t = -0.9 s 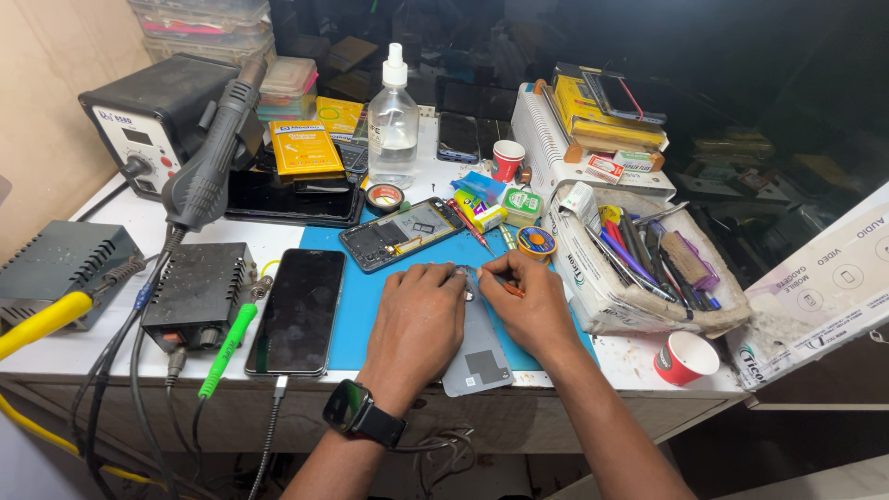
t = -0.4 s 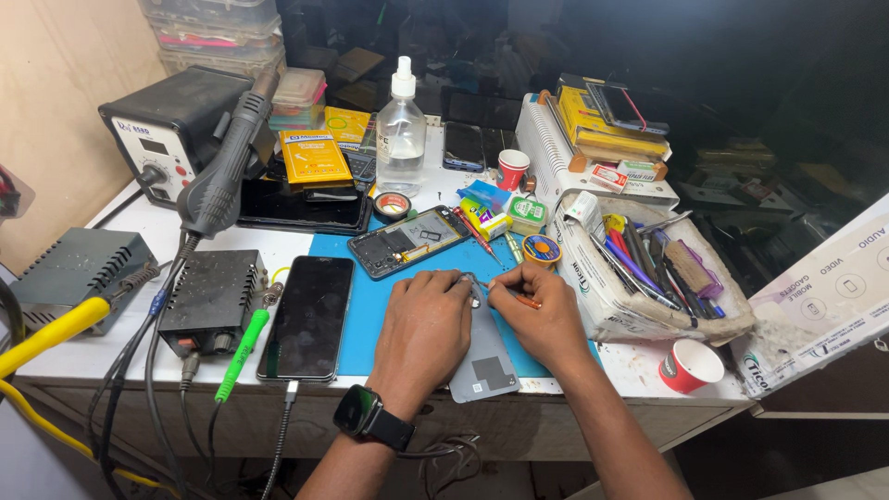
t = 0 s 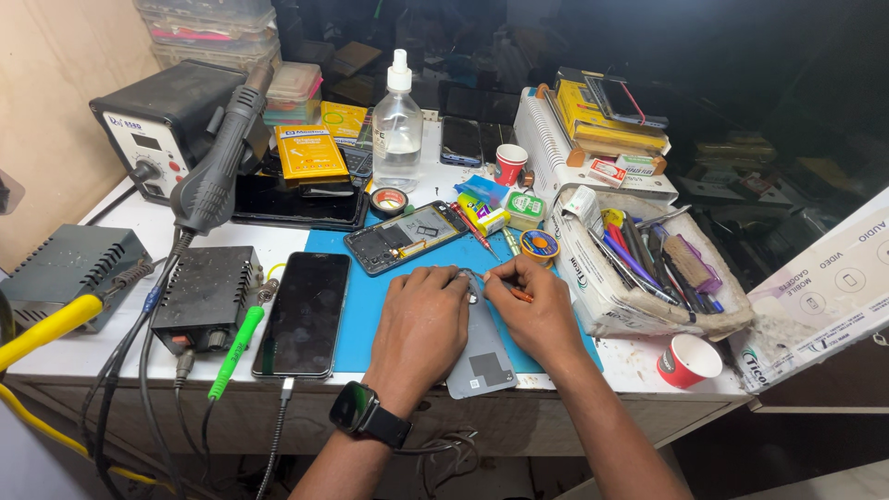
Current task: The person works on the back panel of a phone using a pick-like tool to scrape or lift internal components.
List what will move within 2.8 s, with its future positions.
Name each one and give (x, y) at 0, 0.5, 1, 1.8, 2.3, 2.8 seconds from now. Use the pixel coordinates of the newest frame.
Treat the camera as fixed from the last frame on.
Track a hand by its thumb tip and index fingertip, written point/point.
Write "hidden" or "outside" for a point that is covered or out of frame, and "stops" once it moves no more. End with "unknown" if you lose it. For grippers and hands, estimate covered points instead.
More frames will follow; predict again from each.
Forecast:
thin orange-handled pick tool: (517, 293) (518, 292) (517, 292) (498, 281) (520, 284) (545, 288)
right hand: (489, 278)/(492, 281) (489, 276)/(493, 279) (489, 277)/(492, 281) (478, 275)/(480, 263) (486, 274)/(492, 262) (521, 275)/(520, 261)

